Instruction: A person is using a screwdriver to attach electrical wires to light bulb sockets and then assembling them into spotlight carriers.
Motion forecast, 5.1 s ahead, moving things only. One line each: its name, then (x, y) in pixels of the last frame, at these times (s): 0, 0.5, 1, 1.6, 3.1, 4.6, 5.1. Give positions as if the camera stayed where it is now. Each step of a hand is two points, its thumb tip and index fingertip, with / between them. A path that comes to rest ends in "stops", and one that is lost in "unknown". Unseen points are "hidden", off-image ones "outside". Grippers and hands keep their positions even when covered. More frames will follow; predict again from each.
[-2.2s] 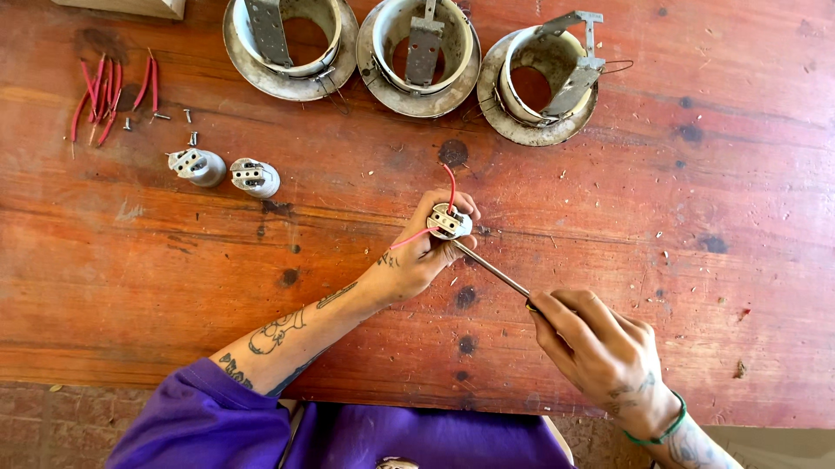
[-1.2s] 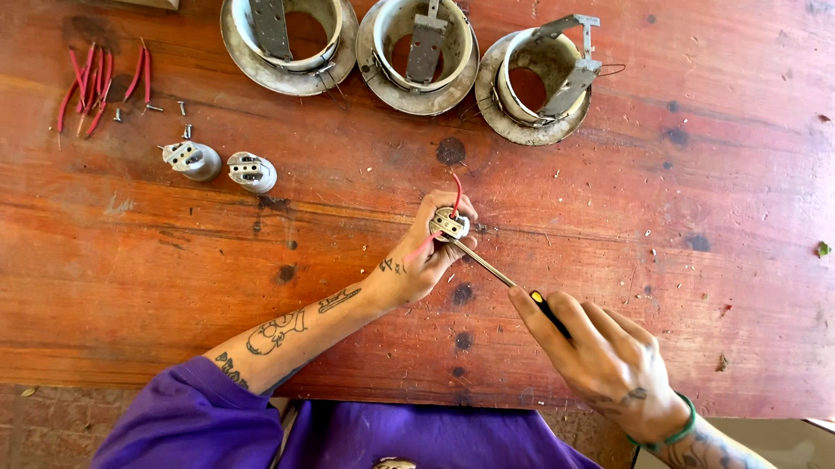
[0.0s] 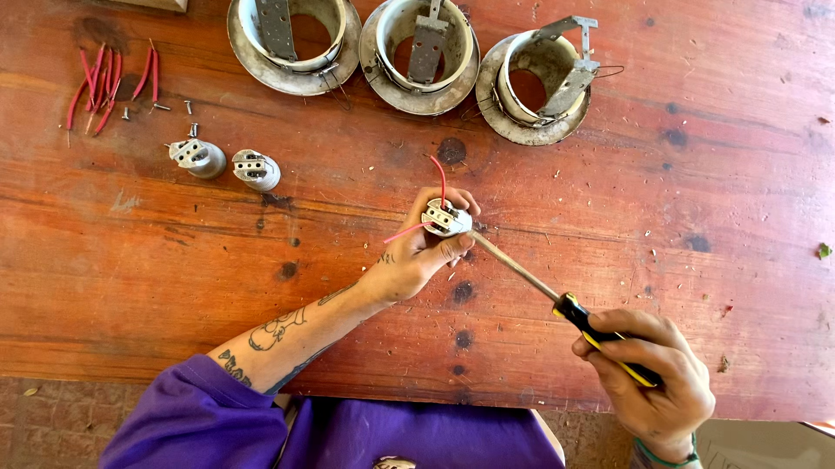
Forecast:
black and yellow screwdriver: (565, 306) (536, 298) (530, 302) (529, 291) (530, 302) (517, 321) (530, 302)
right hand: (578, 348)/(602, 342) (575, 354)/(583, 343) (572, 356)/(576, 347) (544, 323)/(563, 303) (538, 321)/(547, 300) (535, 321)/(532, 352) (537, 316)/(539, 303)

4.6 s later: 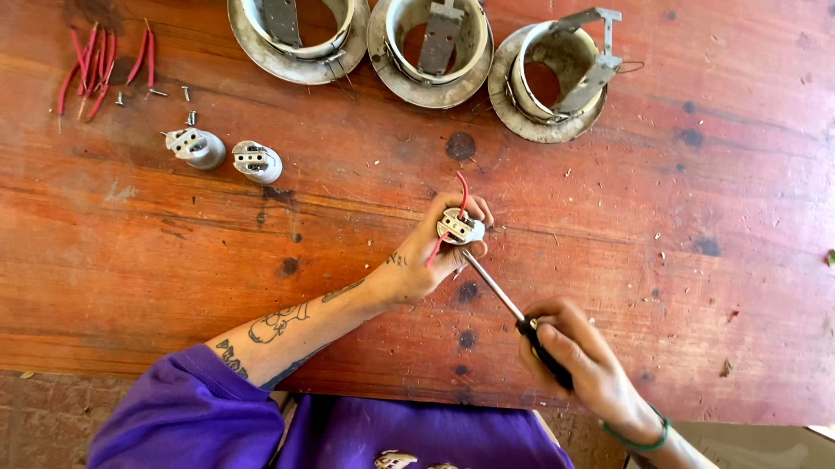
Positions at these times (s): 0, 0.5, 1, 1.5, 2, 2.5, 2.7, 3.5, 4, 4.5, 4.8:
black and yellow screwdriver: (523, 322) (538, 304) (505, 281) (476, 260) (474, 273) (537, 298) (540, 295) (531, 292) (515, 312) (533, 292) (536, 294)
right hand: (543, 323)/(538, 354) (545, 318)/(549, 305) (476, 260)/(479, 226) (455, 246)/(454, 230) (461, 251)/(453, 240) (541, 316)/(551, 283) (536, 304)/(547, 290) (553, 306)/(525, 292) (530, 315)/(498, 321) (542, 309)/(521, 288) (570, 302)/(520, 285)

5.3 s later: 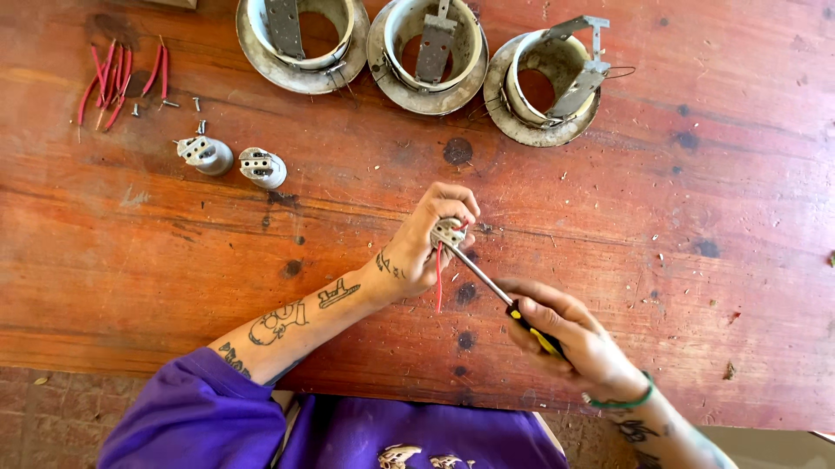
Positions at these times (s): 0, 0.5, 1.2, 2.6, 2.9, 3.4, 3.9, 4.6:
white bulb socket with red wires: (449, 234) (451, 232) (453, 228) (419, 189) (432, 218) (469, 254) (462, 305) (455, 288)
black and yellow screwdriver: (511, 306) (519, 308) (533, 295) (558, 228) (558, 231) (555, 210) stops
left hand: (463, 237)/(469, 215) (476, 244)/(471, 219) (470, 241)/(475, 213) (452, 224)/(433, 163) (446, 234)/(426, 181) (462, 253)/(464, 219) (454, 326)/(475, 276) (441, 311)/(469, 270)
right hand: (520, 310)/(491, 285) (519, 324)/(512, 292) (544, 301)/(519, 286) (558, 250)/(566, 221) (552, 251)/(560, 222) (510, 286)/(536, 239) (284, 159)/(249, 130) (210, 106)/(199, 106)

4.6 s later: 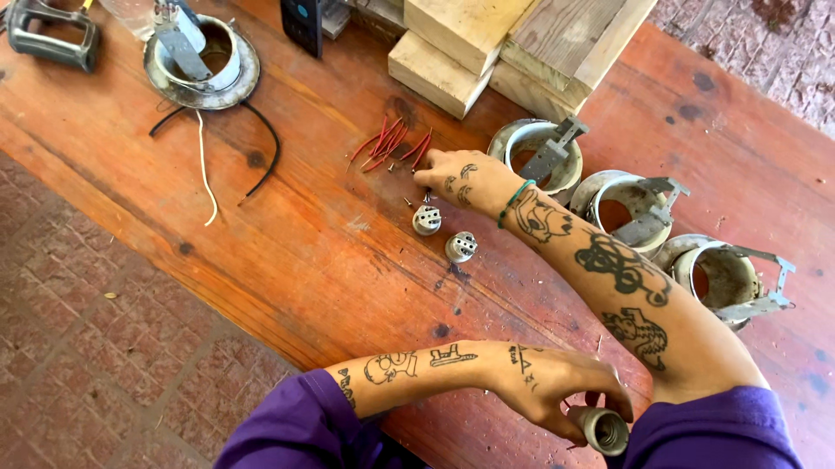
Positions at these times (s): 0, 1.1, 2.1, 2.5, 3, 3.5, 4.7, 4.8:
white bulb socket with red wires: (601, 429) (597, 414) (641, 406) (628, 395) (626, 388) (624, 382) (625, 376) (625, 374)
small silver screw: (427, 197) hidden hidden hidden (691, 412) (684, 395) hidden hidden
left hand: (580, 442)/(623, 420) (578, 432)/(611, 401) (631, 443)/(660, 401) (627, 404)/(661, 378) (622, 395)/(647, 373) (619, 379)/(648, 362) (628, 370)/(651, 359) (627, 365)/(650, 356)
right hand: (438, 185)/(429, 181) (428, 188)/(432, 174) (660, 413)/(673, 420) (665, 419)/(673, 419) (691, 415)/(701, 416) (690, 395)/(681, 381) (651, 383)/(653, 392) (649, 382)/(645, 392)

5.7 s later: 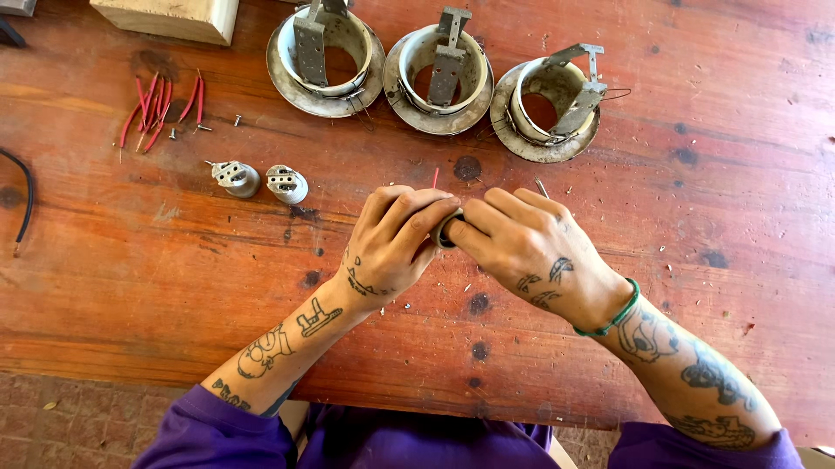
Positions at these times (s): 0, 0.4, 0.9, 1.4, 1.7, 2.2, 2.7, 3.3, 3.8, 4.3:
white bulb socket with red wires: (447, 229) (444, 227) (451, 238) (457, 244) (448, 241) (451, 245) (450, 239) (453, 239) (454, 239) (446, 229)
black and yellow screwdriver: (545, 195) (545, 195) (545, 195) (545, 195) (545, 195) (571, 239) (578, 347) (514, 313) (497, 306) (603, 341)
left hand: (451, 222)/(459, 199) (443, 219)/(444, 201) (444, 226)/(456, 212) (455, 238)/(461, 218) (451, 228)/(450, 211) (447, 230)/(456, 223) (442, 220)/(452, 217) (464, 228)/(457, 216) (455, 228)/(460, 215) (448, 225)/(447, 203)
right hand: (458, 222)/(476, 243) (470, 237)/(452, 226) (466, 238)/(463, 245) (452, 269)/(454, 247) (453, 308)/(473, 239) (589, 288)/(603, 261) (662, 418)/(681, 402) (547, 387)/(577, 377) (514, 372)/(528, 382) (616, 393)/(649, 397)

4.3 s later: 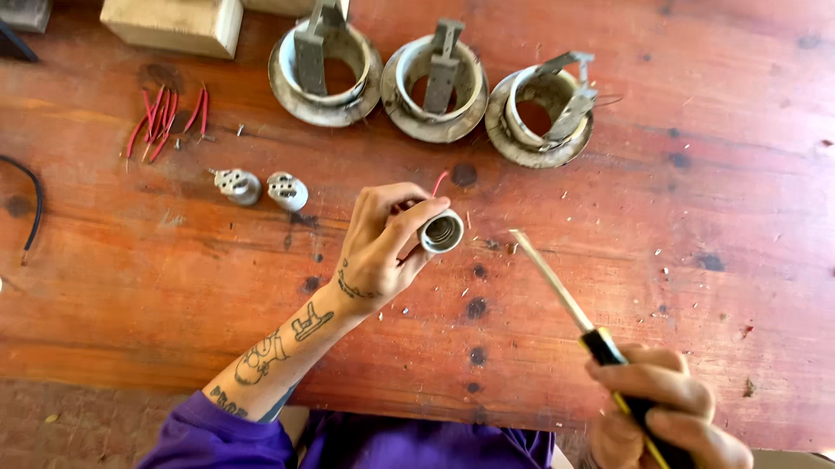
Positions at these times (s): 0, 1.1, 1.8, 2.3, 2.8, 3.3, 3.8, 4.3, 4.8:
white bulb socket with red wires: (440, 231) (477, 255) (465, 250) (465, 242) (456, 242) (455, 241) (457, 244) (459, 245) (467, 249)
black and yellow screwdriver: (594, 337) (580, 241) stops
left hand: (442, 227)/(440, 205) (470, 271)/(474, 226) (465, 253)/(474, 231) (464, 250)/(462, 221) (460, 252)/(458, 218) (461, 249)/(460, 218) (461, 252)/(463, 220) (464, 253)/(463, 221) (462, 252)/(467, 230)
right hand: (608, 391)/(640, 393) (470, 279)/(485, 229) (519, 252)/(527, 246) (500, 256)/(502, 248) (465, 250)/(465, 233) (468, 239)/(473, 237) (472, 238)/(474, 238) (471, 239)/(477, 240) (535, 283)/(527, 267)

